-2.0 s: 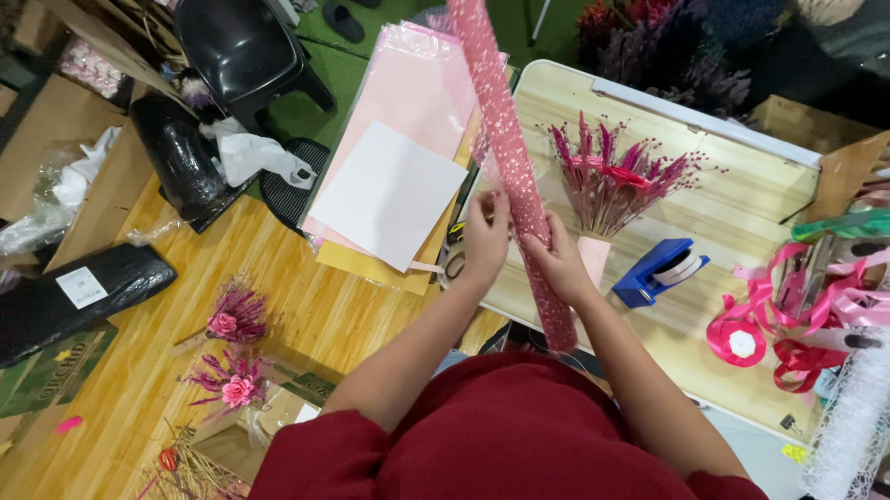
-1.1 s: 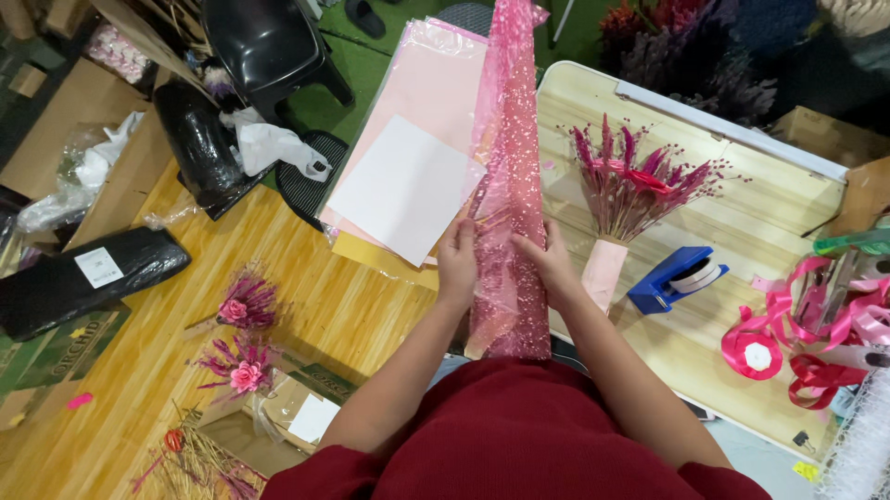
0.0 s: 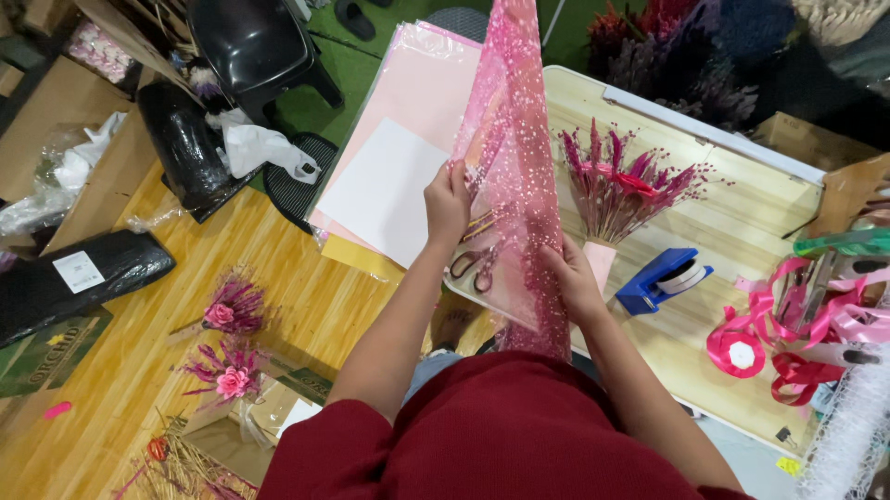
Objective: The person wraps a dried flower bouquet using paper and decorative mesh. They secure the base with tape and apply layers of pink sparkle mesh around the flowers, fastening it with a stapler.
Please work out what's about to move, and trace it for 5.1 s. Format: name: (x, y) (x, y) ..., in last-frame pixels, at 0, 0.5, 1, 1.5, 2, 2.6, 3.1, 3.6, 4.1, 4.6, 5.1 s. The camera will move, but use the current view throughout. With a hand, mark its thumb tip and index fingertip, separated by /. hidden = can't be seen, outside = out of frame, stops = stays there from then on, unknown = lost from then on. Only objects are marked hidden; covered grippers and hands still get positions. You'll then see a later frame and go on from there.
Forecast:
pink sparkle mesh sheet: (515, 181) (495, 198) (463, 226) (440, 208) (509, 240) (511, 260) (495, 268) (505, 216) (458, 220) (381, 157) (370, 49)
brown cardboard tube: hidden (499, 189) (468, 216) (464, 214) (509, 155) (315, 234) (317, 164) (355, 96) stops
left hand: (460, 168)/(463, 188) (466, 171)/(461, 174) (402, 181)/(384, 148) (378, 163)/(395, 167) (397, 198)/(369, 196) (239, 217)/(269, 223) (263, 186)/(303, 201) (459, 238)/(448, 237) (411, 285)/(407, 262) (332, 202)/(332, 190) (357, 31)/(363, 4)
right hand: (545, 256)/(542, 238) (530, 252)/(523, 245) (511, 261)/(511, 262) (473, 265)/(480, 233) (538, 214)/(520, 218) (557, 248)/(548, 266) (529, 246)/(524, 242) (538, 212)/(542, 196) (501, 186)/(515, 165) (481, 149)/(494, 78) (443, 83)/(450, 68)

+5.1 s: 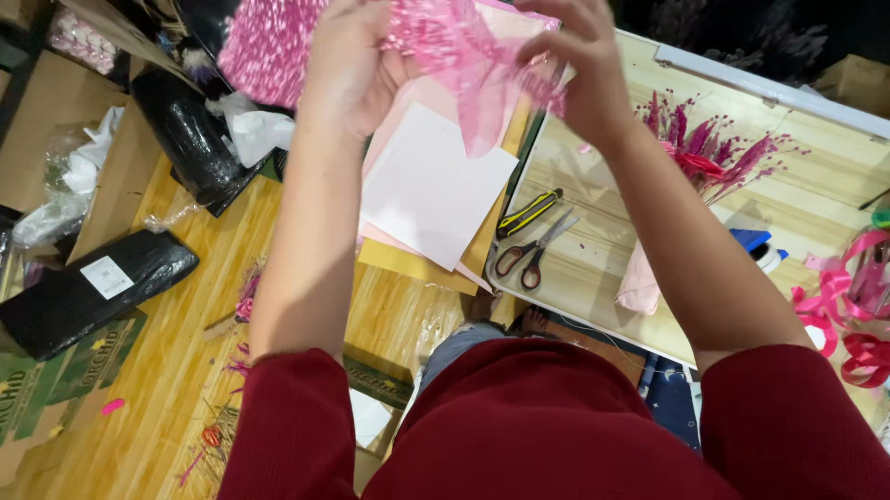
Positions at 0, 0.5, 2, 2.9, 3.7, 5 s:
pink sparkle mesh sheet: (424, 49) (480, 221) (495, 185) (508, 183) (501, 197) (506, 194)
left hand: (408, 29)/outside (422, 299)/(419, 271) (450, 177)/(439, 180) (455, 195)/(438, 203) (435, 187)/(426, 198) (509, 266)/(485, 249)
right hand: (513, 82)/(520, 63) (539, 288)/(528, 283) (532, 152)/(542, 148) (549, 162)/(558, 162) (559, 177)/(567, 185) (532, 142)/(540, 122)

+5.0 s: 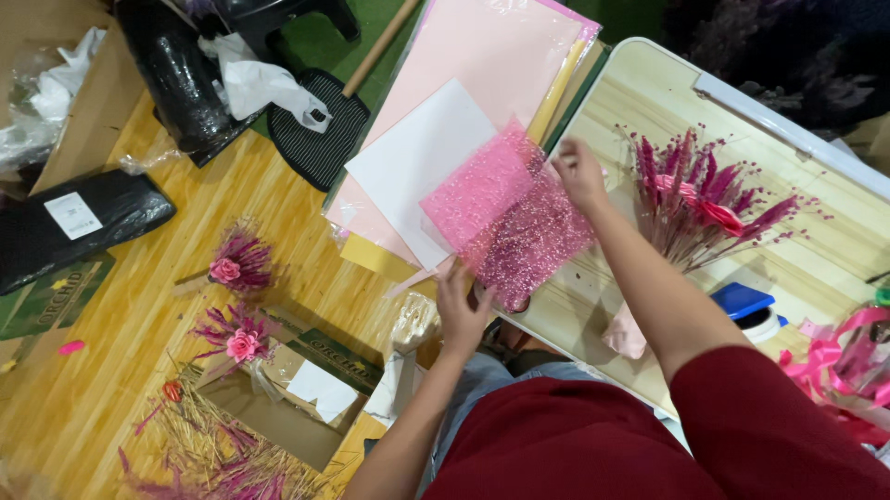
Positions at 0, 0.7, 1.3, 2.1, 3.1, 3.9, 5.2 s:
pink sparkle mesh sheet: (509, 215) (511, 215) (522, 210) (530, 213) (530, 220) (530, 213) (531, 211)
scissors with black and red handles: (515, 291) (515, 291) (515, 291) (507, 309) (503, 354) (505, 334) (506, 318)
left hand: (500, 293)/(477, 269) (479, 263)/(487, 272) (499, 251)/(486, 258) (519, 317)/(497, 306) (518, 401)/(539, 384) (523, 371)/(547, 353) (527, 348)/(539, 339)
right hand: (547, 163)/(559, 142) (572, 205)/(577, 212) (587, 209)/(593, 213) (598, 220)/(603, 219) (512, 310)/(515, 265) (508, 284)/(495, 248) (508, 291)/(495, 250)

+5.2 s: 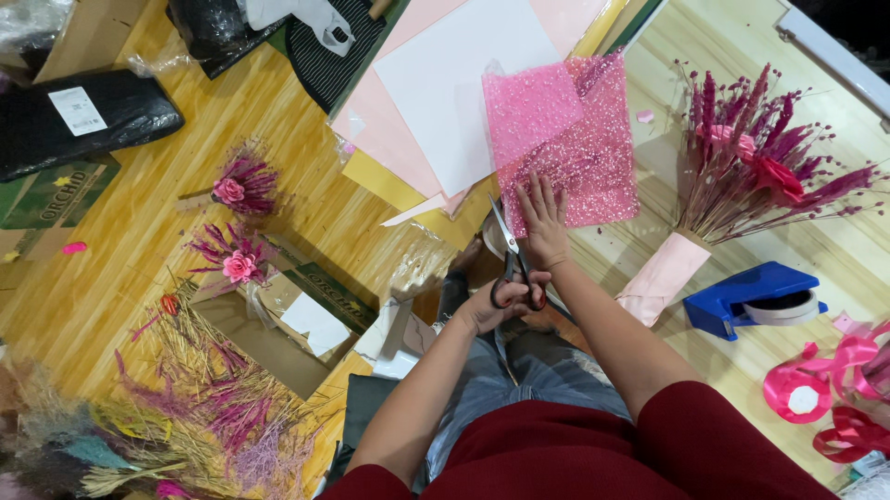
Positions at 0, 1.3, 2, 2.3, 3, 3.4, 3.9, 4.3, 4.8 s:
pink sparkle mesh sheet: (560, 143) (558, 135) (559, 132) (561, 131) (559, 131) (560, 131) (565, 133) (563, 132) (566, 123)
pink sparkle mesh piece: hidden hidden hidden hidden hidden hidden hidden (553, 184) (715, 127)
scissors with black and red handles: (513, 260) (494, 212) (483, 172) (478, 140) (416, 112) (416, 120) stops
left hand: (531, 295)/(545, 287) (523, 247)/(527, 248) (510, 198)/(520, 195) (504, 172)/(512, 170) (425, 147)/(409, 147) (482, 201)/(469, 197) (512, 199)/(506, 204) (495, 199)/(487, 202) (513, 197)/(482, 193)
right hand: (519, 233)/(513, 183) (505, 229)/(505, 185) (503, 226)/(508, 193) (505, 222)/(504, 189) (493, 240)/(495, 216) (492, 230)/(500, 219) (492, 234)/(510, 228) (569, 177)/(570, 188) outside

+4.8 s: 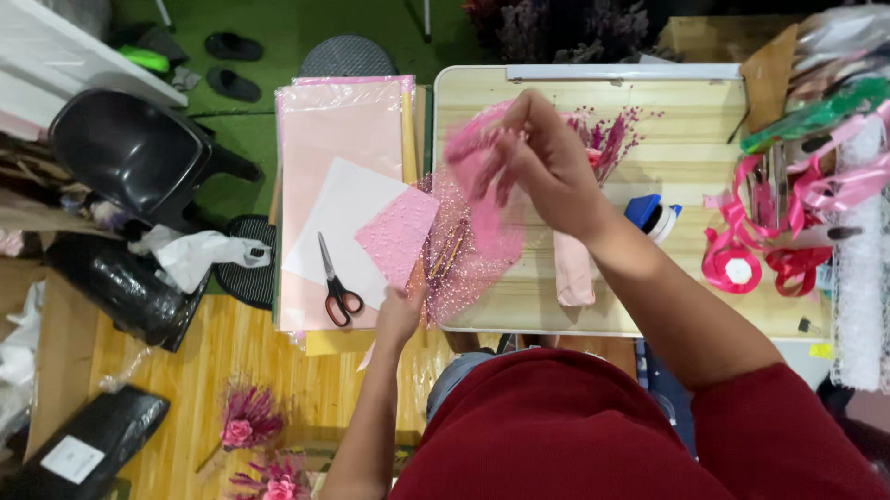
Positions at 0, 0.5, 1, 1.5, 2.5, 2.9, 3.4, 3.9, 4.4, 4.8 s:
pink sparkle mesh piece: (484, 187) (467, 290) (470, 297) (451, 292) (434, 283) (432, 283) (446, 272) (505, 226) (560, 209) (567, 213)
left hand: (427, 293)/(409, 303) (421, 301)/(418, 280) (430, 305)/(397, 279) (419, 306)/(391, 284) (404, 335)/(409, 326) (449, 288)/(445, 299) (445, 291)/(436, 301) (499, 263)/(492, 263) (562, 240)/(560, 243) (574, 253)/(574, 255)
right hand: (506, 143)/(508, 158) (522, 221)/(522, 222) (525, 300)/(506, 281) (502, 320)/(487, 300) (470, 254)/(474, 255) (471, 253)/(476, 253) (509, 264)/(520, 258) (516, 238)/(520, 231) (576, 229)/(576, 229) (559, 246)/(565, 240)

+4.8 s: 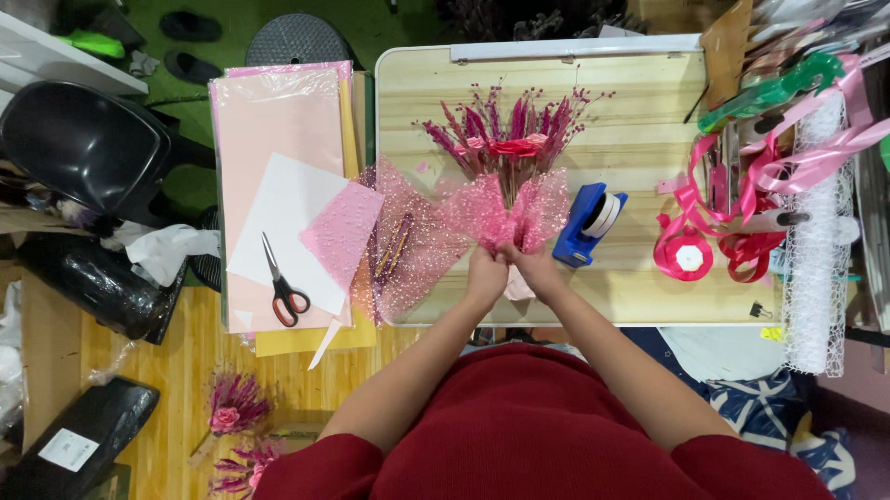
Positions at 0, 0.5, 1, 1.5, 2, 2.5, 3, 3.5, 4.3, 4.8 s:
pink sparkle mesh piece: (503, 208) (504, 195) (511, 179) (505, 169) (505, 182) (512, 168) (506, 158) (506, 159) (505, 163) (492, 171)
left hand: (510, 251)/(513, 251) (515, 253)/(514, 252) (511, 235)/(512, 224) (529, 225)/(512, 221) (525, 217)/(519, 220) (525, 211)/(518, 215) (522, 223)/(492, 212) (543, 242)/(518, 217) (532, 239)/(514, 217) (504, 242)/(493, 212)
right hand: (494, 243)/(506, 235) (501, 234)/(508, 224) (507, 199)/(510, 189) (504, 188)/(505, 183) (525, 231)/(523, 220) (506, 218)/(478, 226) (498, 211)/(492, 211) (490, 209)/(494, 207) (501, 210)/(482, 215) (560, 262)/(611, 259)

